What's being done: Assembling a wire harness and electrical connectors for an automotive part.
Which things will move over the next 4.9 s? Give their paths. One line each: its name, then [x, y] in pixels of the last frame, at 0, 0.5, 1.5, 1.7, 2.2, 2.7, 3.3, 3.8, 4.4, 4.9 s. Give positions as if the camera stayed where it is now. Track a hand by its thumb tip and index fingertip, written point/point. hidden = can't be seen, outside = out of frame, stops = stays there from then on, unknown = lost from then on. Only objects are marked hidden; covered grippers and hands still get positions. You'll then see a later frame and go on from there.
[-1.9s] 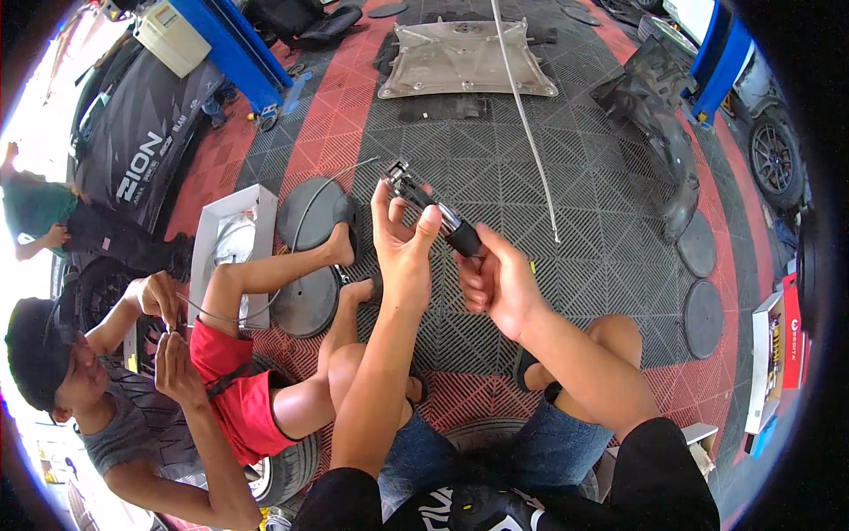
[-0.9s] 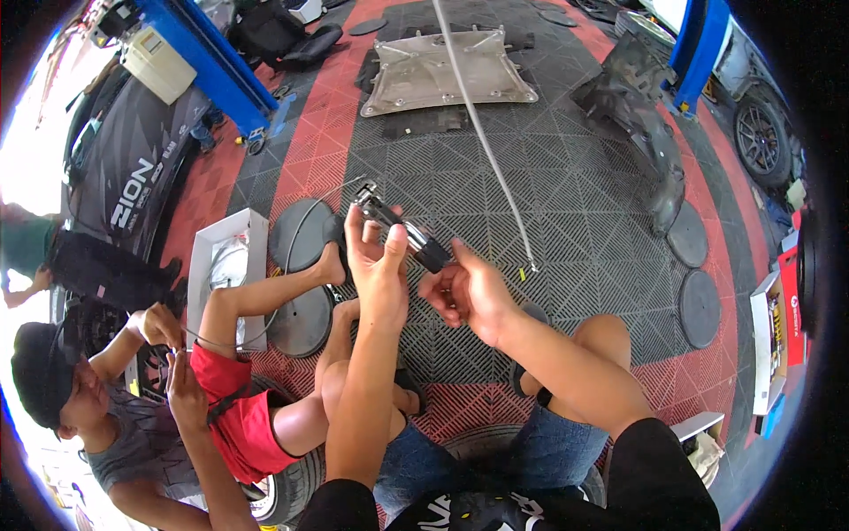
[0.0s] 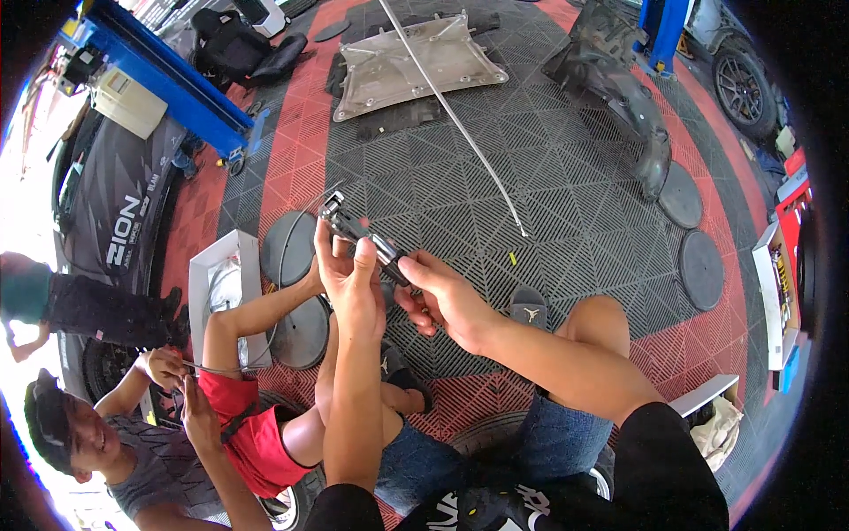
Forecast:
black and silver tube cutter: [367, 238] [365, 243] [374, 246] [366, 248] [362, 242] [364, 243] [370, 240] [369, 244] [374, 254] [376, 256]
left hand: [361, 239]/[330, 211] [361, 241]/[329, 213] [393, 246]/[336, 211] [381, 243]/[325, 213] [381, 245]/[325, 216] [383, 242]/[329, 213] [381, 241]/[333, 211] [364, 236]/[327, 218] [370, 240]/[340, 228] [368, 241]/[362, 249]
right hand: [408, 253]/[402, 275] [399, 265]/[397, 298] [391, 301]/[396, 286] [398, 303]/[394, 286] [415, 312]/[405, 273] [426, 307]/[419, 260] [423, 315]/[414, 271] [425, 312]/[422, 273] [410, 304]/[424, 275] [396, 294]/[406, 282]

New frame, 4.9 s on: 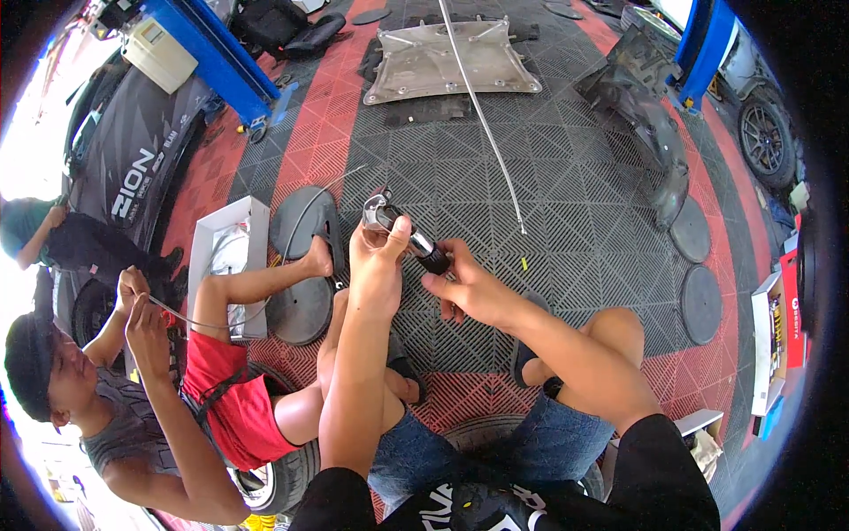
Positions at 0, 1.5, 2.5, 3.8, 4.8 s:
black and silver tube cutter: [407, 232] [403, 240] [389, 234] stops
left hand: [404, 216]/[395, 223] [403, 218]/[388, 220] [377, 216]/[370, 211] stops
right hand: [423, 274]/[430, 264] [429, 270]/[424, 267] [424, 269]/[421, 261] [426, 268]/[416, 280] [428, 267]/[422, 277]

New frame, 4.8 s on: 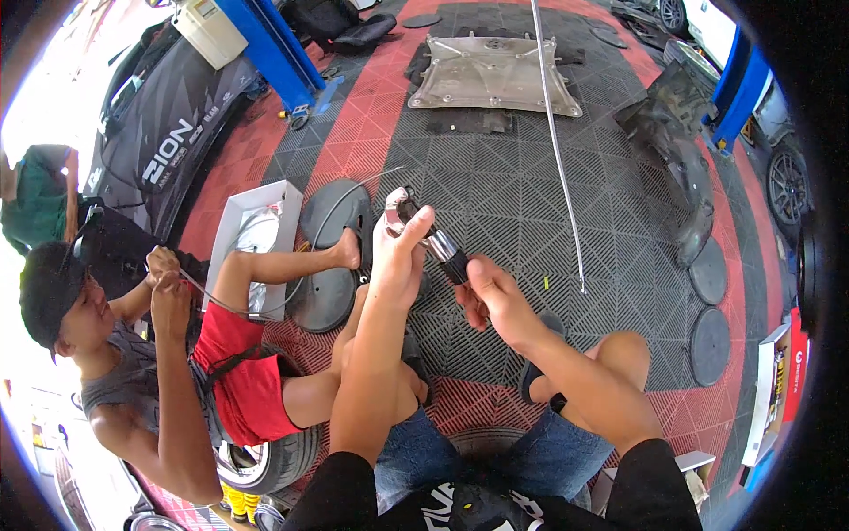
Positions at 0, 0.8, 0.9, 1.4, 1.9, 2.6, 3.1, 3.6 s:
black and silver tube cutter: [430, 234] [430, 233] [431, 235] [430, 234] [432, 234] [430, 236] [434, 238] [456, 244]
left hand: [425, 211]/[414, 211] [424, 209]/[416, 209] [426, 209]/[416, 206] [433, 212]/[420, 198] [430, 210]/[416, 203] [428, 210]/[410, 198] [426, 210]/[420, 201] [459, 225]/[445, 194]
right hand: [465, 267]/[456, 277] [455, 278]/[448, 280] [450, 283]/[455, 276] [455, 282]/[460, 275] [458, 281]/[460, 266] [468, 266]/[448, 281] [462, 276]/[449, 280] [449, 297]/[471, 274]

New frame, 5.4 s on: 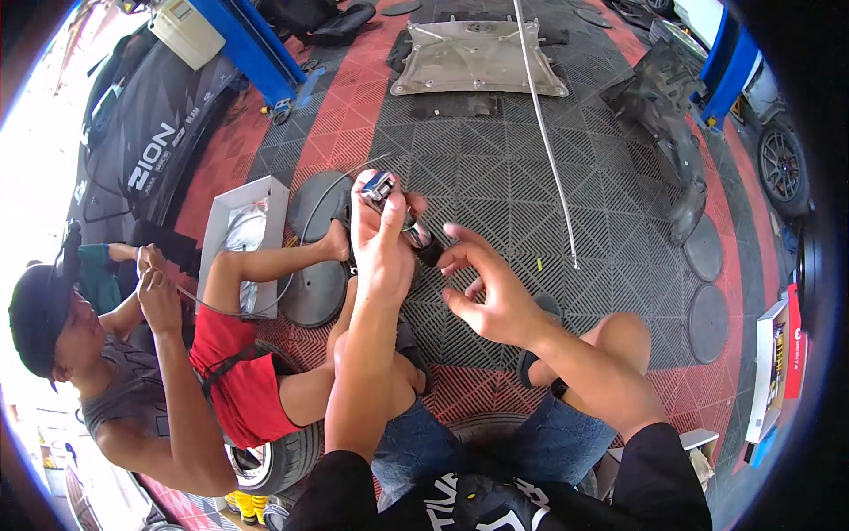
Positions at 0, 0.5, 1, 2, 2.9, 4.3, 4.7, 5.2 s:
black and silver tube cutter: [405, 220] [391, 223] [383, 220] [423, 226] [422, 226] [432, 222] [463, 207] [480, 209]
left hand: [397, 194]/[384, 175] [381, 195]/[357, 170] [368, 194]/[345, 170] [393, 193]/[400, 178] [400, 191]/[410, 190] [408, 201]/[407, 184] [428, 204]/[411, 174] [448, 223]/[425, 185]
right hand: [446, 295]/[445, 277] [449, 326]/[433, 314] [453, 314]/[432, 302] [453, 279]/[439, 280] [446, 279]/[464, 265] [442, 259]/[454, 233] [496, 212]/[486, 210] [515, 186]/[509, 200]

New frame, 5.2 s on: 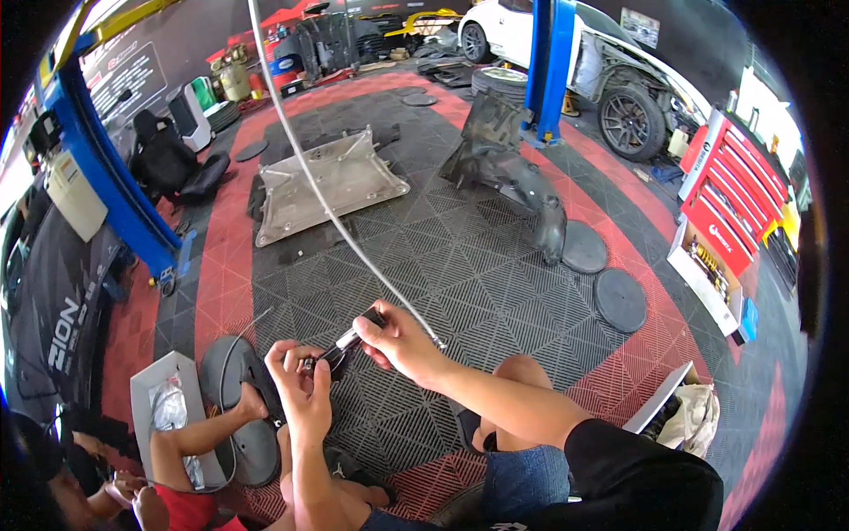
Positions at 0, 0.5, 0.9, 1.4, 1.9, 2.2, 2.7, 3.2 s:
black and silver tube cutter: [341, 345] [348, 348] [346, 351] [355, 350] [342, 348] [343, 352] [357, 352] [358, 352]
left hand: [323, 364]/[293, 341] [337, 367]/[311, 344] [324, 365]/[293, 351] [342, 370]/[321, 347] [325, 361]/[302, 342] [324, 361]/[303, 344] [339, 372]/[324, 356] [337, 375]/[329, 372]
right hand: [356, 318]/[361, 328] [357, 326]/[362, 330] [358, 324]/[378, 351] [363, 324]/[376, 336] [357, 335]/[375, 344] [358, 335]/[378, 349] [367, 323]/[384, 354] [369, 320]/[381, 356]

